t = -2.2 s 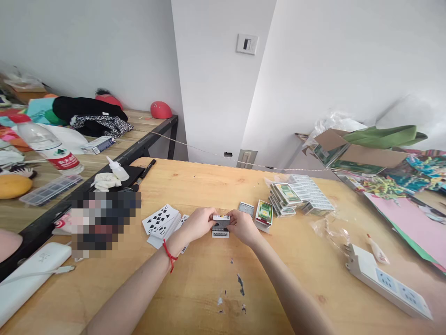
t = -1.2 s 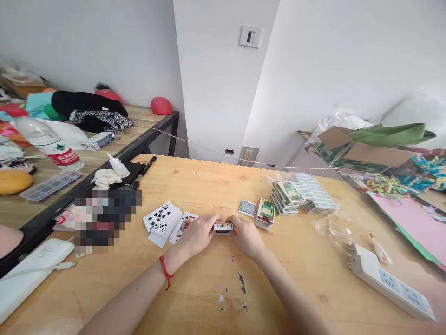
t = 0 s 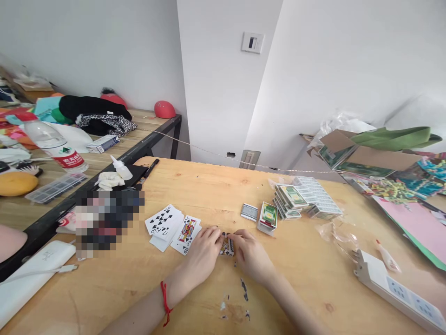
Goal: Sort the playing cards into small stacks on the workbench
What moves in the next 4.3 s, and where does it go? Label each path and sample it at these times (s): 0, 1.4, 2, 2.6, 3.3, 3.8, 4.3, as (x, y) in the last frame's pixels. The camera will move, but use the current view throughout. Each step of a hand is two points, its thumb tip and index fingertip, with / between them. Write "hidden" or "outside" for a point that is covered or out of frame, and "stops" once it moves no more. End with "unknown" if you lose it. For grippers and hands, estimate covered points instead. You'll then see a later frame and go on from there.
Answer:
folded playing card packet: (226, 246) (227, 221) (224, 233) (226, 226) (222, 243) (223, 234) (224, 236)
left hand: (215, 246)/(226, 241) (218, 224)/(219, 210) (220, 227)/(220, 226) (218, 223)/(220, 218) (225, 239)/(234, 227) (225, 239)/(224, 218) (220, 234)/(225, 219)
right hand: (240, 248)/(227, 237) (233, 224)/(233, 216) (229, 233)/(234, 235) (231, 234)/(229, 229) (222, 255)/(226, 222) (229, 248)/(223, 222) (224, 250)/(224, 223)

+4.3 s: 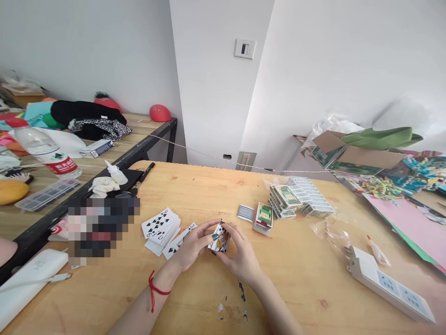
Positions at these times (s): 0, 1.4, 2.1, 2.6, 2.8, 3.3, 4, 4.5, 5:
folded playing card packet: (220, 238) (231, 231) (222, 242) (221, 246) (222, 245) (228, 240) (223, 246) stops
right hand: (221, 252)/(220, 226) (236, 236)/(229, 221) (225, 243)/(219, 234) (221, 246)/(216, 238) (224, 244)/(217, 237) (235, 241)/(222, 235) (223, 250)/(219, 238) (220, 253)/(220, 237) (221, 249)/(218, 238)

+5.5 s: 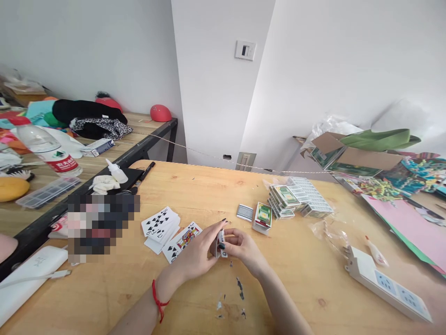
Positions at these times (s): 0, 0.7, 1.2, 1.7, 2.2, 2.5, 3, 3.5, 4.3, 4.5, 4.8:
folded playing card packet: (221, 244) (220, 243) (219, 244) (219, 240) (221, 239) (221, 237) (220, 236) (219, 238) (218, 235) (216, 231) (217, 235)
left hand: (217, 254)/(227, 223) (221, 254)/(226, 224) (223, 255)/(226, 227) (223, 256)/(224, 221) (216, 254)/(218, 217) (220, 250)/(223, 220) (214, 246)/(222, 221) (217, 250)/(222, 223) (217, 235)/(217, 222) (210, 225)/(213, 221) (211, 225)/(216, 227)
right hand: (222, 245)/(220, 236) (220, 245)/(219, 236) (218, 247)/(215, 239) (221, 242)/(213, 240) (222, 236)/(217, 244) (226, 233)/(222, 234) (225, 235)/(217, 231) (222, 239)/(214, 237) (223, 234)/(218, 245) (226, 232)/(225, 236) (225, 239)/(219, 233)

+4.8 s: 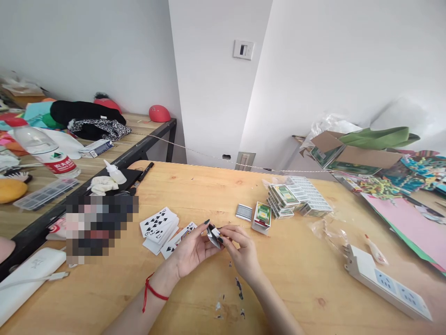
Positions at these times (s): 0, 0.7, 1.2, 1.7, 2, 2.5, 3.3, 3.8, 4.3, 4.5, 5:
left hand: (209, 225)/(215, 228) (210, 225)/(217, 230) (209, 223)/(210, 233) (218, 235)/(217, 229) (216, 235)/(217, 229) stops
right hand: (223, 239)/(218, 233) (221, 243)/(218, 232) (216, 253)/(218, 225) (215, 253)/(217, 228) (213, 255)/(217, 228) (216, 250)/(217, 227) (219, 245)/(214, 236) (216, 249)/(215, 240) (214, 250)/(214, 242) (220, 240)/(214, 242) (219, 241)/(216, 244)

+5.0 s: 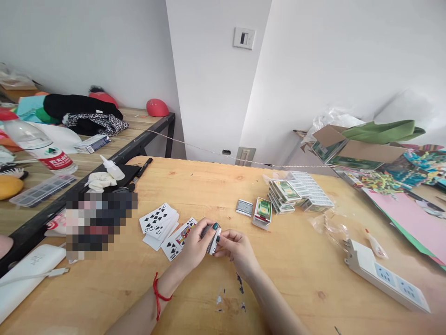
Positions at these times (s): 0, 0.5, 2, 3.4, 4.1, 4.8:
folded playing card packet: (213, 238) (213, 241) (211, 239) (225, 237) (219, 229) (223, 206)
left hand: (216, 227)/(218, 230) (216, 228)/(218, 235) (210, 226)/(215, 232) (228, 251)/(226, 220) (217, 239)/(219, 218) (188, 226)/(192, 220)
right hand: (219, 237)/(216, 239) (221, 235)/(216, 238) (216, 244)/(210, 240) (226, 236)/(218, 234) (227, 228)/(221, 232) (229, 208)/(232, 214)

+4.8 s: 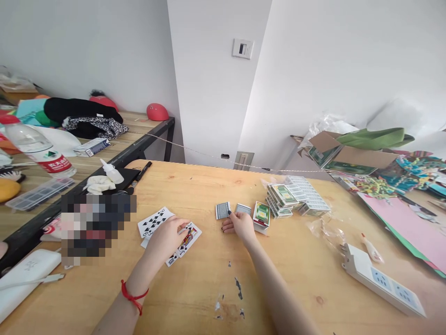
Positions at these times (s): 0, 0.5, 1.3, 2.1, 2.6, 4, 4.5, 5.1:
jack of spades card: (187, 238) (190, 235) (215, 229) (217, 230) (224, 224) (215, 254) (219, 240) (219, 239)
ten of spades card: (173, 258) (173, 258) (179, 242) (191, 251) (205, 245) (206, 255) (218, 236) (220, 238)
left hand: (187, 230)/(191, 224) (188, 239)/(188, 229) (185, 247)/(178, 231) (191, 249)/(190, 238) (204, 239)/(209, 232) (213, 232)/(214, 230) (212, 232)/(213, 228) (213, 237)/(212, 228)
right hand: (227, 212)/(230, 218) (210, 231)/(210, 227) (224, 231)/(222, 223) (224, 233)/(223, 225) (232, 227)/(232, 227) (220, 241)/(221, 235) (227, 237)/(227, 236) (229, 235)/(225, 234)

